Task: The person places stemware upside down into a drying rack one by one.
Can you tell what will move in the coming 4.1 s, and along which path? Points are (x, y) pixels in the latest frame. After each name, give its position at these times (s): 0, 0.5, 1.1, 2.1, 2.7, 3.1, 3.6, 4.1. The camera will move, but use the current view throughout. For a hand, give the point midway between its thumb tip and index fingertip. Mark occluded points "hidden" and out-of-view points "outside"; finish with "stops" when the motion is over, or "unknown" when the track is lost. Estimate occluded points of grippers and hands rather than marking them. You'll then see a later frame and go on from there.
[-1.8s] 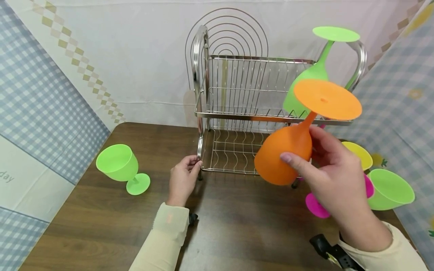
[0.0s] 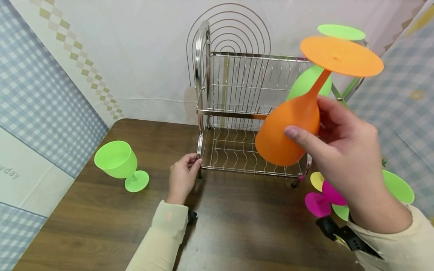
orange plastic wine glass: (296, 118) (298, 110) (303, 98) hidden (293, 77) (291, 70) (284, 64) (283, 61)
right hand: (295, 116) (298, 107) (302, 97) unknown

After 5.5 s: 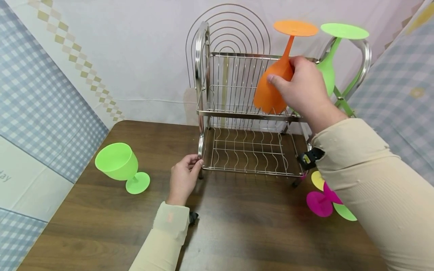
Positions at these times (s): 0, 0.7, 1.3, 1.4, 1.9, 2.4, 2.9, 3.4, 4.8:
green plastic wine glass: (122, 168) (122, 168) (122, 168) (122, 168) (122, 168) (122, 168) (122, 168) (122, 168) (137, 165)
left hand: (203, 159) (204, 159) (203, 159) (203, 159) (203, 158) (204, 159) (194, 153) (155, 142) (124, 153)
right hand: (280, 66) (288, 62) (301, 90) (305, 98) (303, 152) (296, 166) stops

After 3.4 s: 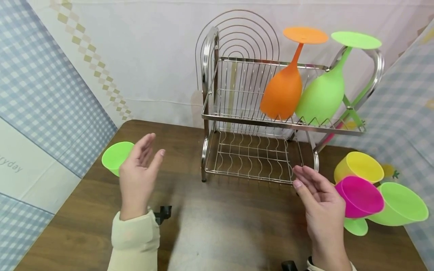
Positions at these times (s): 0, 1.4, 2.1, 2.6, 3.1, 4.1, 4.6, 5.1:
green plastic wine glass: (117, 161) (141, 164) (186, 169) (215, 169) (228, 163) (257, 183) (264, 190) (262, 188)
left hand: (160, 143) (130, 151) (174, 154) (191, 153) (200, 150) (226, 175) (234, 189) (231, 186)
right hand: (300, 174) (302, 173) (298, 173) (288, 173) (269, 185) (301, 180) (313, 178) (308, 179)

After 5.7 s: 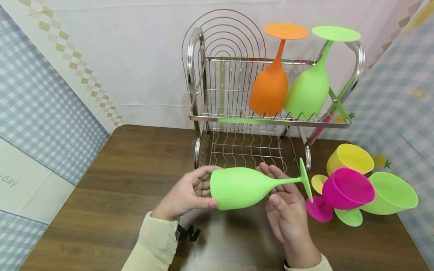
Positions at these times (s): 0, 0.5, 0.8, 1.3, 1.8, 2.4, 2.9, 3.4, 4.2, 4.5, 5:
left hand: (224, 186) (228, 187) (230, 187) (227, 183) (203, 159) (197, 158) (199, 160) stops

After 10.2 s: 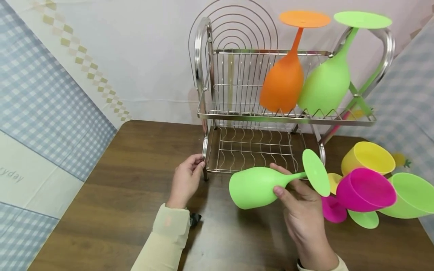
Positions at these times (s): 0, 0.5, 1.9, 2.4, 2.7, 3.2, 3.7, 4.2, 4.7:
green plastic wine glass: (264, 185) (264, 183) (259, 173) (258, 169) (256, 168) (256, 161) (257, 155) (256, 154) (259, 150)
right hand: (277, 177) (277, 174) (271, 162) (269, 157) (268, 154) (266, 148) (264, 143) (262, 143) (263, 139)

